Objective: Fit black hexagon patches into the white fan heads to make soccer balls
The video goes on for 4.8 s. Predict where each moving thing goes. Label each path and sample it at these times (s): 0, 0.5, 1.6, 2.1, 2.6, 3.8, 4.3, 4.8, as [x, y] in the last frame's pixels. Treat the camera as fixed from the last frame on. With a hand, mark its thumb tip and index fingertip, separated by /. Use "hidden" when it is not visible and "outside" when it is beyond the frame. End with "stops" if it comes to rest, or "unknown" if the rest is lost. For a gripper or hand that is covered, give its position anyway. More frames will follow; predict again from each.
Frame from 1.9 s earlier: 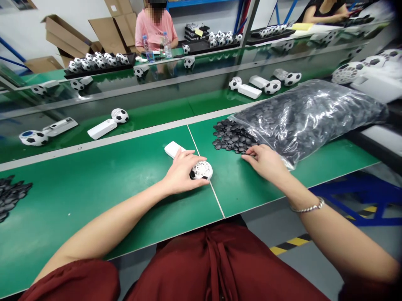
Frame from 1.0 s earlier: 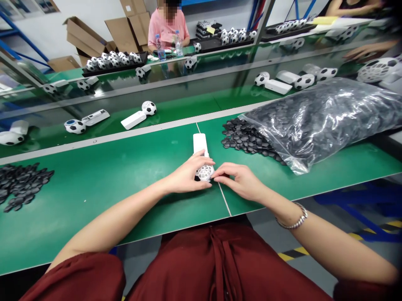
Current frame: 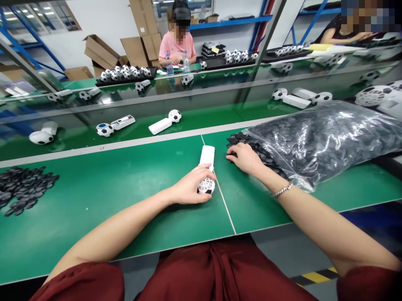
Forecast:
white handheld soccer-ball fan: [207, 171] [208, 177] [185, 128] [182, 120] stops
white handheld soccer-ball fan: [44, 134] [44, 134] [44, 134] [44, 134] [92, 112] [199, 175] [205, 177] [202, 176]
left hand: [210, 196]/[218, 183] [193, 198]/[206, 177] [180, 144]/[177, 133] [138, 118]/[133, 112] [104, 126]/[99, 125] [204, 178]/[197, 157] [206, 183]/[206, 158] [207, 184]/[206, 158]
right hand: [229, 156]/[229, 155] [215, 185]/[213, 186] [227, 184]/[226, 185] unknown

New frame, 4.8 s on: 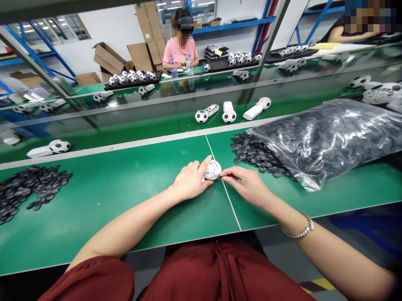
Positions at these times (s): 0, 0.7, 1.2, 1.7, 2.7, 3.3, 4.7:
left hand: [212, 182]/[210, 157] [216, 182]/[214, 163] [216, 183]/[214, 162] [216, 184]/[217, 163] [202, 179]/[220, 164] [200, 181]/[219, 166] [220, 190]/[217, 167]
right hand: [224, 177]/[220, 178] [217, 178]/[219, 167] [217, 179]/[217, 164] [228, 164]/[228, 161] [236, 169]/[237, 168] [228, 181]/[227, 184] [229, 169]/[230, 167]

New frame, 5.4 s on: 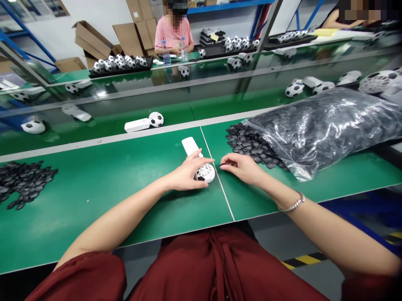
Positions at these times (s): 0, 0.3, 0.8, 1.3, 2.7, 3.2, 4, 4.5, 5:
white handheld soccer-ball fan: [199, 162] [200, 161] [201, 158] [202, 158] [200, 162] [202, 162] [199, 131] [258, 91] [258, 91]
white handheld soccer-ball fan: [76, 112] [76, 112] [76, 112] [76, 112] [76, 112] [76, 112] [76, 112] [76, 112] [169, 74]
left hand: [206, 185]/[215, 162] [207, 187]/[216, 164] [211, 181]/[214, 167] [207, 184]/[214, 167] [205, 183]/[206, 169] [204, 181]/[206, 168] [191, 155]/[193, 142] [173, 94]/[168, 95] [168, 103]/[165, 103]
right hand: [221, 165]/[221, 166] [215, 177]/[213, 179] [211, 172]/[215, 174] [229, 142]/[229, 143] [202, 176]/[205, 178] [203, 175]/[205, 176] [232, 161]/[233, 156] unknown

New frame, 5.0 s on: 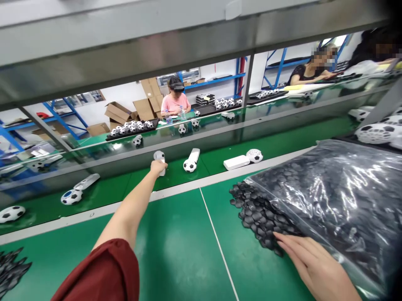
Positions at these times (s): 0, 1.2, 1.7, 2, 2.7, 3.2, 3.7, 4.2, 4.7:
white handheld soccer-ball fan: [160, 161] [213, 284] [215, 276] [217, 277] [209, 288] [205, 287] [203, 279] [208, 279] [204, 269]
left hand: [169, 162]/[166, 161] outside/[230, 254] [227, 298]/[222, 245] [227, 294]/[221, 246] [203, 281]/[222, 246] [212, 295]/[225, 251] outside/[226, 252] outside/[226, 255] outside/[232, 272]
right hand: [283, 250]/[275, 236] [234, 299]/[232, 299] [228, 289]/[226, 262] [229, 286]/[227, 255] [267, 264]/[276, 272] [250, 294]/[236, 297] outside/[224, 297] outside/[223, 267] [260, 245]/[259, 241]

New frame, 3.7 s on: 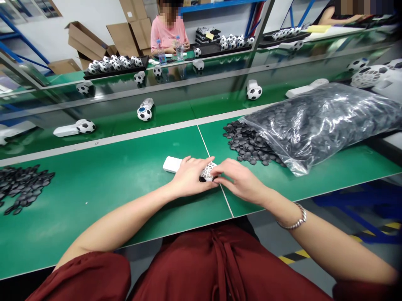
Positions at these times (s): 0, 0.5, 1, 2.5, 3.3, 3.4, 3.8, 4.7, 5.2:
white handheld soccer-ball fan: [199, 170] [204, 168] [213, 162] [201, 159] [202, 154] [204, 154] [204, 155] [205, 158] [203, 160]
left hand: [218, 186]/[215, 159] [217, 183]/[215, 161] [215, 192]/[218, 168] [210, 184]/[212, 163] [208, 182]/[212, 166] [208, 183]/[213, 167] [206, 184]/[214, 166] [205, 184]/[211, 164] [194, 179]/[205, 162]
right hand: [216, 179]/[212, 175] [215, 180]/[213, 165] [239, 158]/[239, 158] [209, 177]/[211, 178] [204, 177]/[211, 176] [210, 172]/[216, 172] [246, 160]/[243, 158] [217, 172]/[212, 172] [215, 169]/[211, 171]

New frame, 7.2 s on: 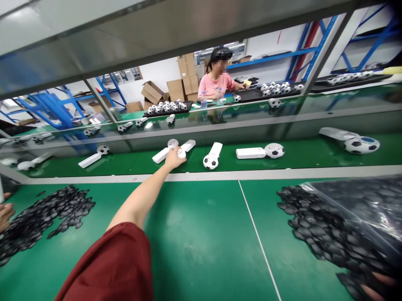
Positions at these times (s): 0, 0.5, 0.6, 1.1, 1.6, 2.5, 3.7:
white handheld soccer-ball fan: [185, 150] [230, 217] [231, 211] [229, 210] [229, 210] [260, 251] [262, 268]
white handheld soccer-ball fan: [165, 151] [165, 151] [165, 151] [186, 150] [154, 213] [150, 224] [150, 224]
left hand: [185, 160]/[182, 149] [218, 245]/[223, 216] [221, 235]/[223, 205] [183, 155]/[179, 154] [150, 230]/[150, 207] outside/[285, 282] outside/[274, 254]

